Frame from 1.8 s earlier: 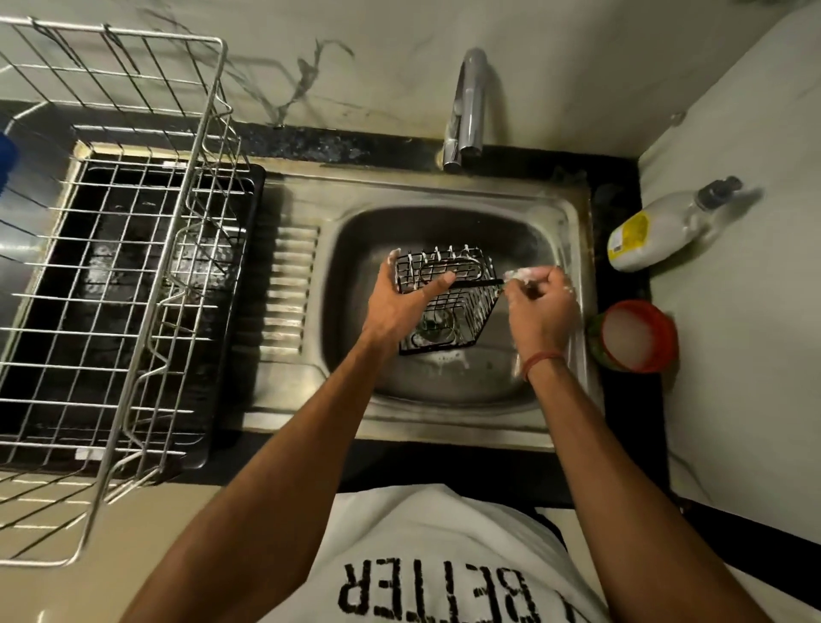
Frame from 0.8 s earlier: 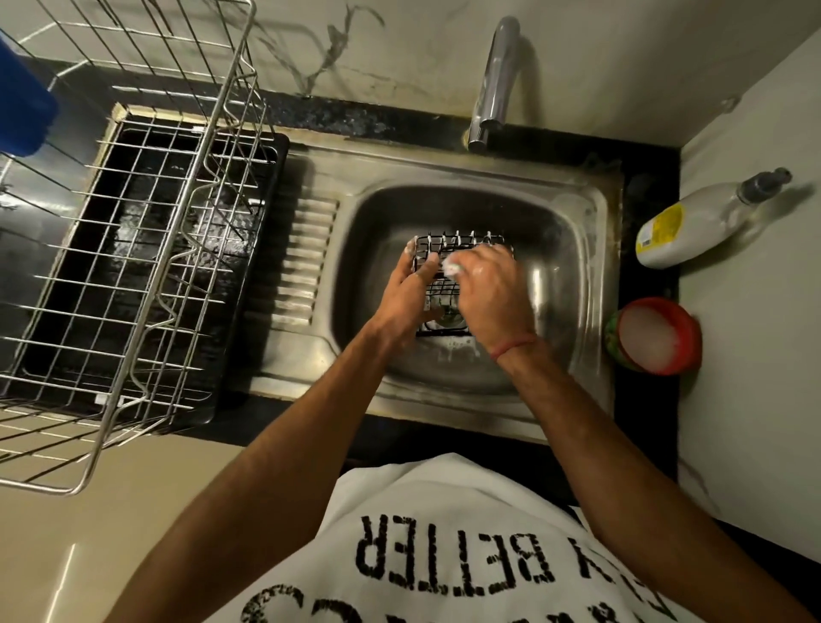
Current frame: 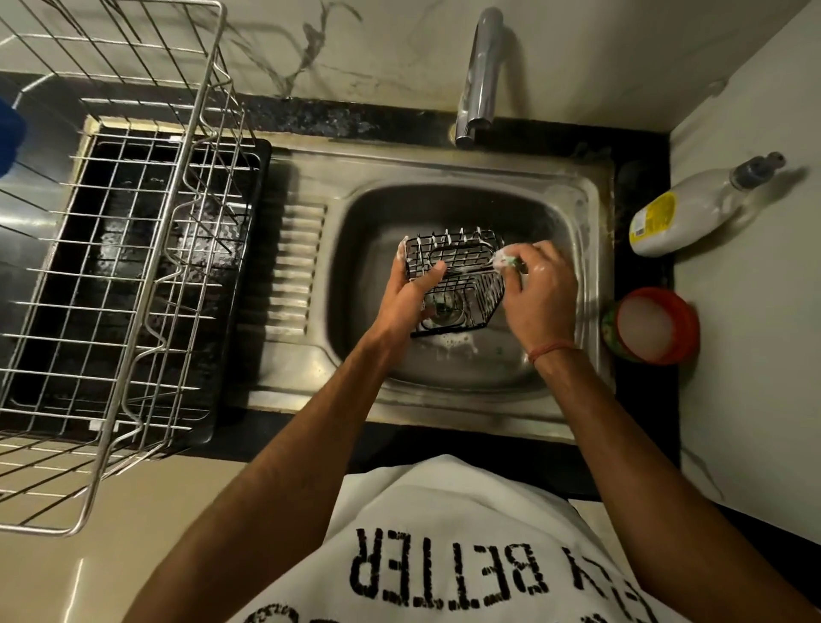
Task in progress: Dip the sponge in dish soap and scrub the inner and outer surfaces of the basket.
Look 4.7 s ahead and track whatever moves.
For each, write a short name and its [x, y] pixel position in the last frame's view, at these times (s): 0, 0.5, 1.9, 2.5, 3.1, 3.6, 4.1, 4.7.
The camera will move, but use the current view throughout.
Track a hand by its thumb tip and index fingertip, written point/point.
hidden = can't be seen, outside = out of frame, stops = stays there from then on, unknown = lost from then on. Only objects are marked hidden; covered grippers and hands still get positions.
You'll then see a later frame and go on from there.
soapy green sponge: [505, 261] [509, 233] [485, 227] [494, 253] [494, 265] [504, 253] [458, 257] [449, 232]
left hand: [446, 270]/[417, 243] [446, 272]/[412, 240] [445, 267]/[402, 237] [446, 270]/[412, 246] [441, 264]/[409, 244] [421, 263]/[412, 248] [381, 256]/[419, 256] [410, 254]/[428, 260]
right hand: [508, 262]/[503, 254] [496, 235]/[498, 226] [485, 231]/[481, 220] [491, 256]/[491, 250] [491, 271]/[495, 254] [496, 258]/[501, 243] [458, 258]/[457, 250] [445, 234]/[443, 225]

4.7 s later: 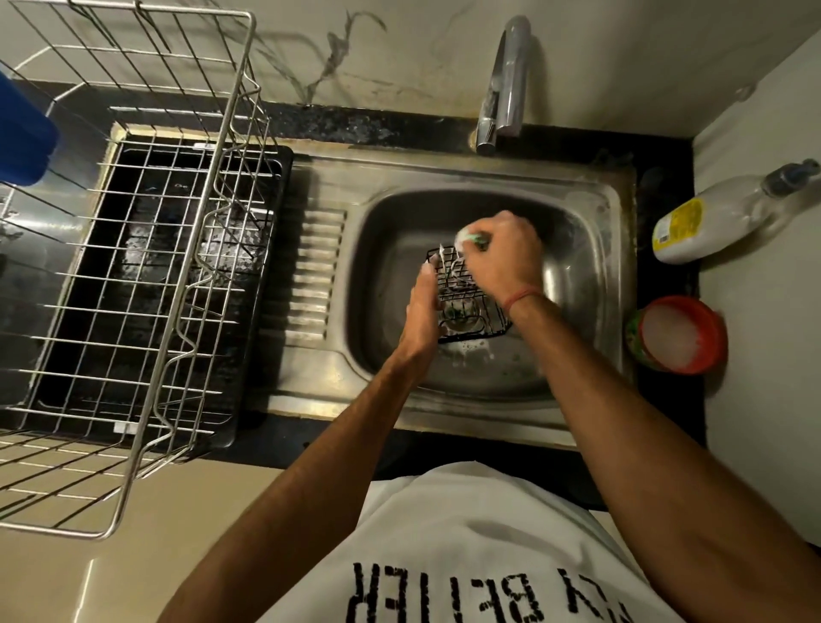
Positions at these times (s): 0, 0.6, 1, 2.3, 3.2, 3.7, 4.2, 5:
soapy green sponge: [471, 239] [495, 249] [473, 277] [542, 262] [539, 253] [522, 256] [507, 263] [496, 255]
left hand: [432, 261]/[448, 267] [444, 273]/[437, 263] [414, 267]/[444, 266] [421, 261]/[464, 261] [546, 271]/[527, 261] [468, 321]/[429, 277] [465, 323]/[428, 278] [465, 325]/[416, 281]
right hand: [467, 241]/[465, 232] [494, 253]/[496, 242] [481, 279]/[476, 267] [534, 264]/[536, 250] [530, 247]/[526, 247] [514, 260]/[514, 253] [505, 267]/[508, 258] [498, 260]/[493, 256]

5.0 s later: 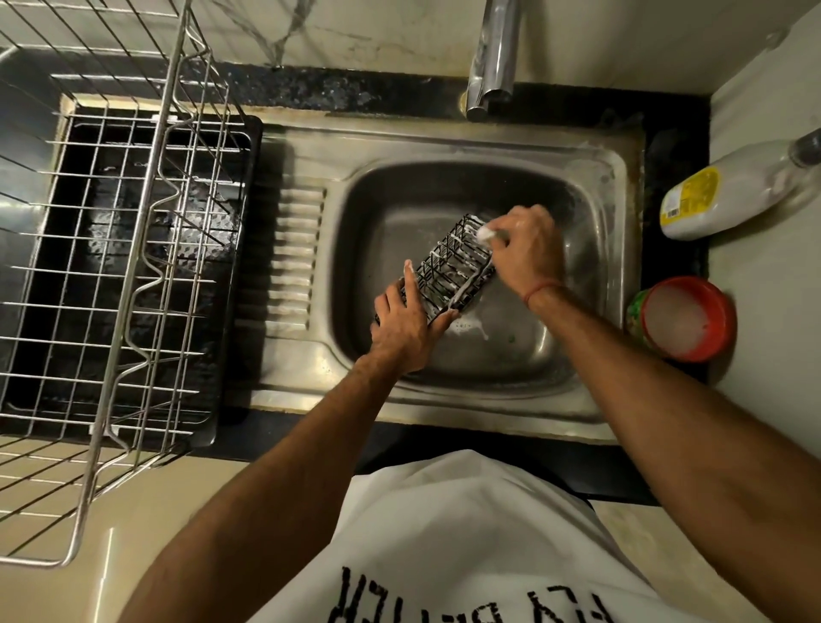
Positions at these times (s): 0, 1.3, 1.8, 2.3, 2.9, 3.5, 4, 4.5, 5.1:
soapy green sponge: [489, 234] [428, 267] [438, 277] [465, 284] [456, 295] [421, 332] [435, 317] [464, 281] [420, 262]
left hand: [456, 310]/[404, 263] [456, 309]/[407, 264] [456, 309]/[406, 263] [455, 313]/[398, 265] [439, 333]/[401, 300] [432, 342]/[414, 310] [440, 339]/[407, 309] [436, 344]/[405, 303] [426, 348]/[402, 303]
right hand: [491, 239]/[486, 234] [440, 266]/[432, 263] [443, 276]/[438, 273] [464, 286]/[462, 282] [467, 299]/[453, 291] [422, 336]/[414, 331] [437, 321]/[430, 315] [462, 288]/[459, 280] [426, 265]/[423, 259]

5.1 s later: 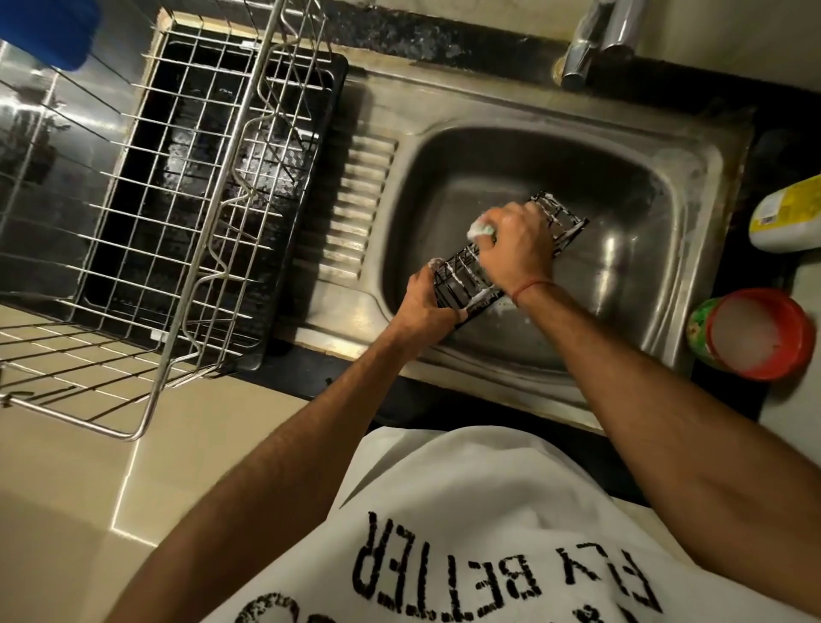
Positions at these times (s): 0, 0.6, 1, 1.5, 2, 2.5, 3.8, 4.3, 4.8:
black wire basket: [503, 258] [504, 259] [505, 259] [507, 259] [510, 263] [511, 259] [524, 260] [509, 243] [529, 236]
soapy green sponge: [481, 231] [488, 279] [481, 274] [517, 262] [503, 253] [454, 271] [559, 255] [567, 227] [592, 228]
left hand: [470, 318]/[453, 271] [468, 315]/[450, 273] [475, 313]/[445, 272] [474, 316]/[451, 272] [476, 312]/[451, 268] [467, 316]/[459, 282] [509, 298]/[472, 250] [539, 250]/[515, 198] [527, 268]/[510, 182]
right hand: [486, 235]/[484, 229] [487, 282]/[488, 276] [482, 275]/[480, 271] [518, 267]/[517, 263] [503, 259]/[504, 252] [458, 275]/[453, 271] [550, 261]/[550, 249] [554, 229]/[561, 219] [582, 240]/[591, 225]

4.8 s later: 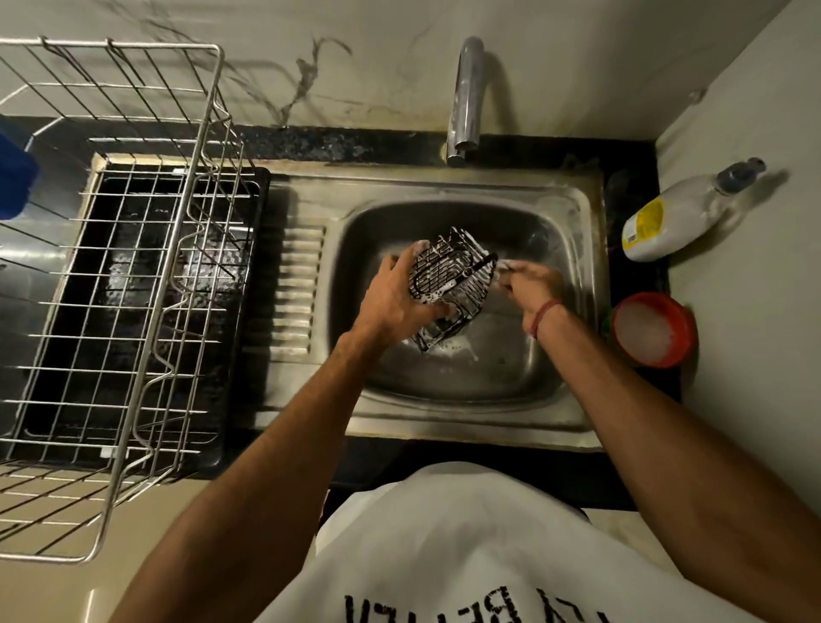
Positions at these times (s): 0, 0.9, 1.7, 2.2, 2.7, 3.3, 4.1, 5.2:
soapy green sponge: [503, 268] [471, 254] [439, 242] [451, 233] [444, 254] [417, 272] [465, 223] [412, 260]
left hand: [454, 313]/[423, 244] [453, 303]/[419, 257] [453, 308]/[412, 258] [454, 306]/[410, 263] [454, 302]/[411, 268] [448, 309]/[410, 275] [454, 304]/[410, 273] [444, 320]/[402, 286]
right hand: [498, 280]/[501, 266] [473, 255]/[472, 245] [436, 246]/[436, 241] [449, 239]/[452, 229] [451, 255]/[445, 251] [435, 274]/[412, 269] [458, 230]/[463, 223] [412, 261]/[407, 258]

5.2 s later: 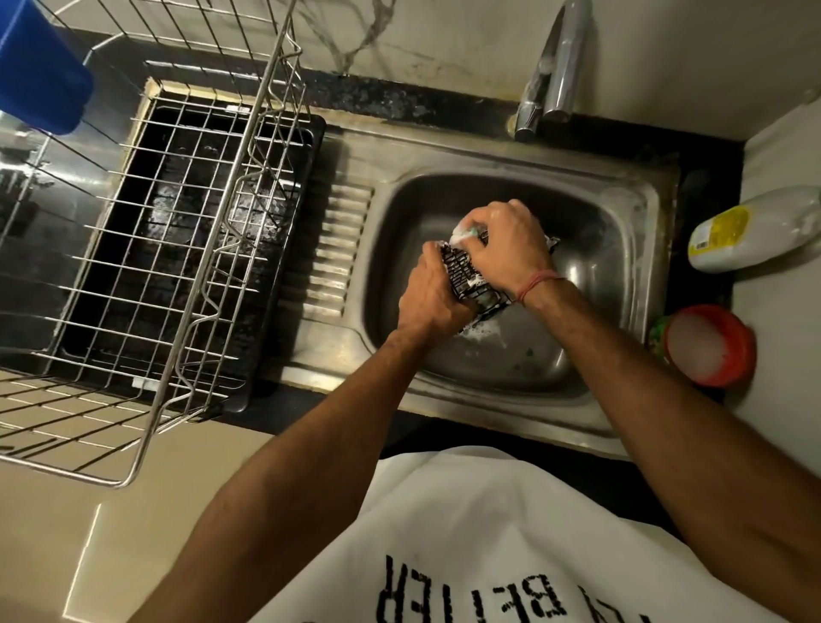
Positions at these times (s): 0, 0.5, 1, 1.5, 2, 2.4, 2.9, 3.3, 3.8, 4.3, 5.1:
black wire basket: [488, 268] [495, 259] [497, 261] [494, 266] [476, 291] [484, 289] [478, 285] stops
soapy green sponge: [464, 235] [453, 283] [470, 298] [549, 242] [550, 249] [547, 246] [546, 248] [499, 268] [513, 225] [474, 273] [521, 253]
left hand: [489, 304]/[448, 262] [477, 300]/[442, 256] [490, 312]/[460, 265] [506, 311]/[461, 261] [518, 281]/[463, 231] [498, 316]/[469, 255] [486, 320]/[439, 274] stops
right hand: [465, 236]/[459, 233] [462, 284]/[457, 278] [476, 300]/[470, 292] [547, 248]/[541, 238] [536, 253]/[541, 249] [543, 246]/[545, 244] [535, 256]/[543, 245] [500, 271]/[493, 262] [523, 230]/[518, 221] [482, 279]/[473, 270] [531, 258]/[524, 250]

